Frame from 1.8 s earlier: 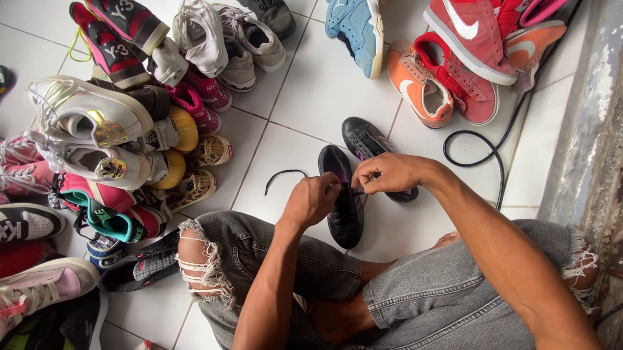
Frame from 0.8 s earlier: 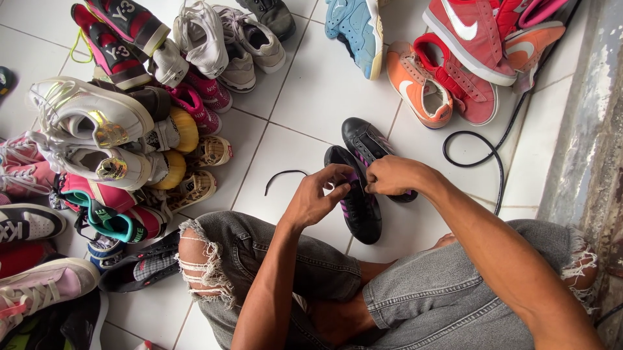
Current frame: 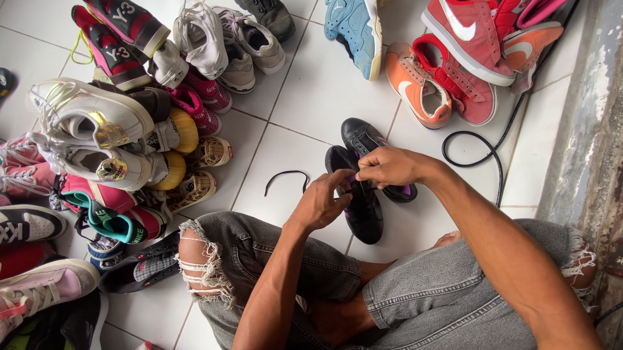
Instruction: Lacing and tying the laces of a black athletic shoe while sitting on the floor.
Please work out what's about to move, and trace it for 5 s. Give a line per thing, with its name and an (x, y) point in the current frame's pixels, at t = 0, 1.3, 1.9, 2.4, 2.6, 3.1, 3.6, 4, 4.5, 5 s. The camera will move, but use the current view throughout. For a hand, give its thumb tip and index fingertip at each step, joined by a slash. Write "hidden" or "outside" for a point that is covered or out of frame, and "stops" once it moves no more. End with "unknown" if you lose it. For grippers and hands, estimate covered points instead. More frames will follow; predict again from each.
black sneaker with purple stripes: (356, 195) (362, 196) (361, 194) (357, 194) (350, 192) (339, 188) stops
black shoelace: (352, 185) (362, 185) (359, 186) (358, 187) (350, 185) (340, 186) (348, 183) (338, 178) (331, 178) (335, 185)
left hand: (349, 197)/(354, 175) (362, 201)/(365, 172) (345, 185)/(346, 179) (342, 196)/(340, 196) (336, 189)/(335, 188) (321, 185)/(319, 185) (351, 191)/(348, 182) (329, 162)/(334, 167) (316, 158)/(324, 160) (307, 156)/(317, 157)
right hand: (355, 179)/(377, 182) (371, 180)/(384, 185) (371, 186)/(379, 177) (376, 194)/(380, 192) (371, 190)/(374, 188) (356, 188)/(362, 188) (362, 190)/(366, 197) (353, 169)/(352, 156) (339, 188)/(340, 189) (371, 198)/(373, 199)

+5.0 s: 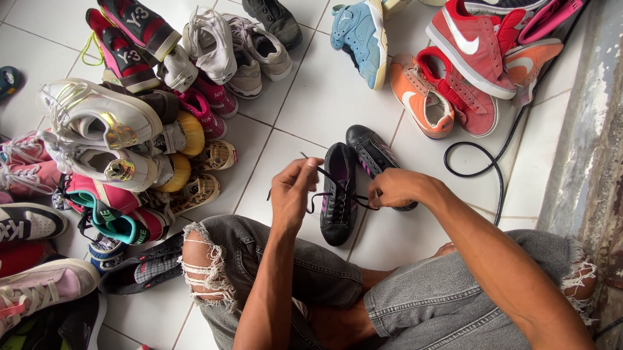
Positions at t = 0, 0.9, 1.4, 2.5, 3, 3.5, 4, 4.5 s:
left hand: (312, 159)/(321, 161) (383, 215)/(385, 209) (337, 197)/(325, 193) (335, 196)/(330, 195) (328, 191)/(329, 190) (318, 172)/(320, 175) (335, 185)/(327, 191) (326, 182)/(331, 190)
right hand: (373, 203)/(374, 204) (353, 167)/(348, 168) (343, 184)/(349, 187) (340, 188)/(338, 187) (338, 189)/(335, 190) (345, 194)/(344, 191) (347, 187)/(349, 197) (346, 186)/(350, 199)

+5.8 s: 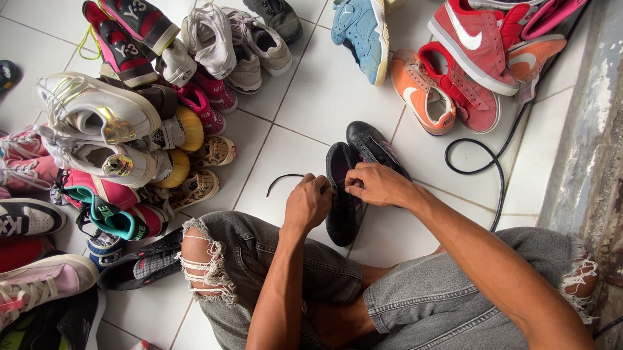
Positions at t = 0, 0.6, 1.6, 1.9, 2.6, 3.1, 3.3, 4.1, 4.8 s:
black shoelace: (336, 192) (331, 191) (334, 192) (329, 192) (339, 191) (352, 193) (353, 195) (356, 192) (346, 188)
left hand: (332, 191)/(329, 192) (323, 192)/(321, 193) (330, 192)/(327, 193) (327, 195)/(322, 188) (344, 191)/(341, 185) (351, 199)/(352, 195) (355, 202)/(354, 200) (352, 196)/(351, 199) (326, 188)/(325, 193)
right hand: (348, 188)/(352, 189) (350, 184)/(353, 185) (345, 181)/(347, 186) (345, 182)/(344, 183) (335, 190)/(345, 193) (355, 177)/(369, 194) (357, 186)/(381, 197) (368, 194)/(381, 198) (372, 198)/(376, 200)

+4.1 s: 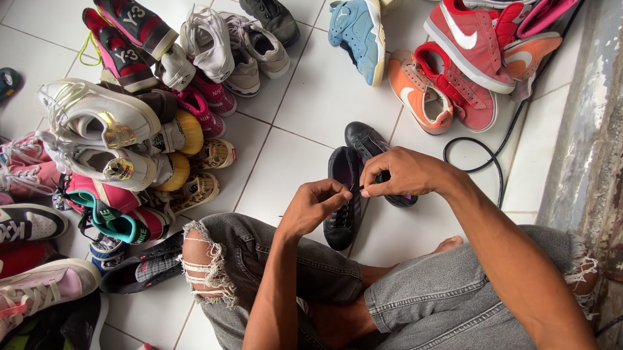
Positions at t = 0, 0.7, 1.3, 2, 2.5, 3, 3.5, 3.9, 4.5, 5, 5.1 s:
left hand: (348, 195)/(348, 199) (323, 189)/(323, 194) (345, 196)/(345, 184) (337, 192)/(339, 190) (341, 193)/(342, 192) (341, 194)/(347, 193) (337, 188)/(342, 188) (338, 189)/(341, 187) (340, 184)/(342, 183) stops
right hand: (364, 193)/(376, 197) (368, 197)/(372, 199) (356, 197)/(362, 200) (348, 186)/(362, 195) (349, 188)/(356, 198) (353, 188)/(358, 198) (370, 192)/(380, 193) (372, 184)/(380, 189) (354, 189)/(361, 185) (358, 191)/(369, 198) (361, 191)/(371, 199)

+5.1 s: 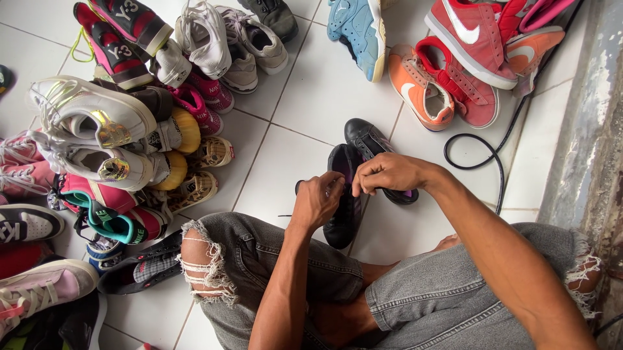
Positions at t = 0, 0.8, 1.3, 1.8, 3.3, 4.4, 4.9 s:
black sneaker with purple stripes: (344, 197) (345, 197) (341, 177) (331, 195) (328, 202) (337, 195) (337, 195)
black shoelace: (347, 192) (346, 191) (343, 195) (340, 179) (324, 192) (341, 188) (339, 185)
left hand: (341, 181)/(345, 180) (336, 189)/(333, 188) (338, 177)/(339, 176) (328, 192)/(328, 191) (315, 202)/(316, 193) (343, 197)/(343, 193) (340, 192)/(340, 194)
right hand: (363, 191)/(373, 199) (356, 191)/(359, 192) (343, 212)/(352, 218) (355, 165)/(361, 174) (333, 208)/(335, 195) (351, 196)/(346, 184) (352, 196)/(341, 180)

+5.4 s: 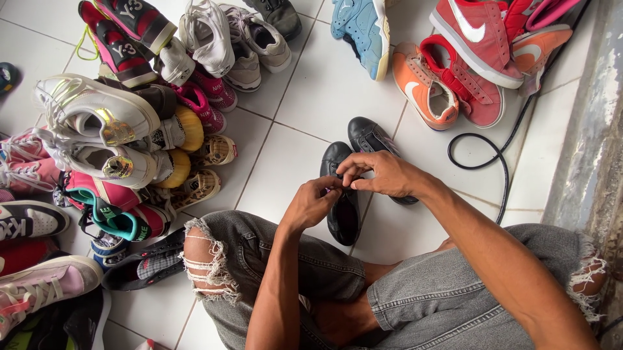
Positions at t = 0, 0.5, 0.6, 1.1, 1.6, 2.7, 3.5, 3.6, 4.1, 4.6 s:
black shoelace: (341, 183) (341, 185) (342, 185) (343, 183) (343, 182) (342, 175) (358, 188) (358, 188) (341, 169) (338, 171)
left hand: (338, 191)/(347, 189) (338, 183)/(344, 184) (339, 184)/(345, 182) (339, 188)/(341, 188) (340, 188)/(342, 190) (341, 185)/(342, 187) (347, 180)/(339, 192) (351, 178)/(343, 192) (351, 180)/(347, 185) (344, 175)/(340, 186)
right hand: (354, 186)/(339, 174) (351, 196)/(350, 187) (349, 195)/(350, 190) (349, 193)/(354, 191) (352, 191)/(353, 184) (361, 167)/(363, 163) (391, 176)/(407, 182) (391, 172)/(407, 178) (346, 157)/(348, 159) (347, 191)/(349, 181)

